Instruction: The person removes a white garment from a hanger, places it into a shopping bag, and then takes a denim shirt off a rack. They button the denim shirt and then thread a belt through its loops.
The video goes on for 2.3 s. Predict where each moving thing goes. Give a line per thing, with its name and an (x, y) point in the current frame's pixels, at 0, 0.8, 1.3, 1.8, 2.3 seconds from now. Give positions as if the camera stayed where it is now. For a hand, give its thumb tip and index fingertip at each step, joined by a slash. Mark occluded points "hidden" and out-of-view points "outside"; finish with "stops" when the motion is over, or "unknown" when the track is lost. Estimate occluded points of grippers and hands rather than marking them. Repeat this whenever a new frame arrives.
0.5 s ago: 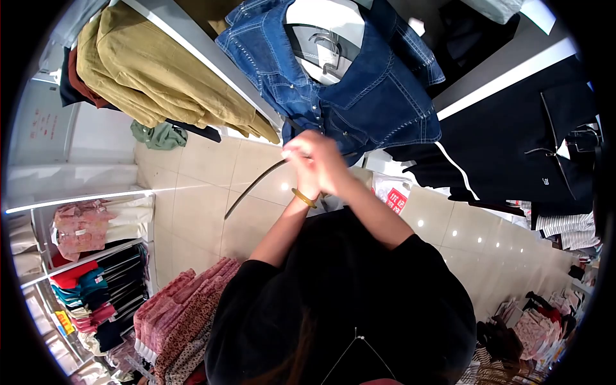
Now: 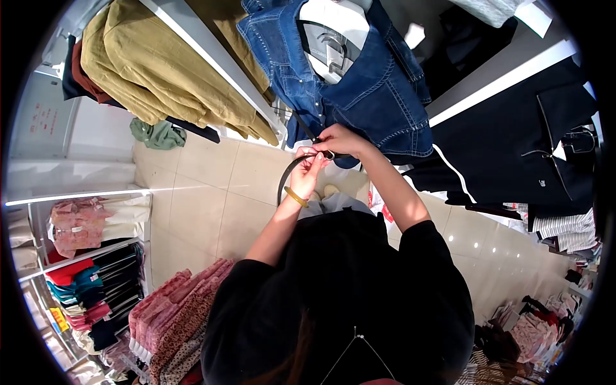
thin black belt: (313, 155) (314, 163) (316, 161) (324, 167) (325, 171)
left hand: (320, 156)/(317, 152) (317, 168)/(314, 166) (316, 164)/(314, 162) (322, 173)/(320, 172) (324, 178)/(323, 177)

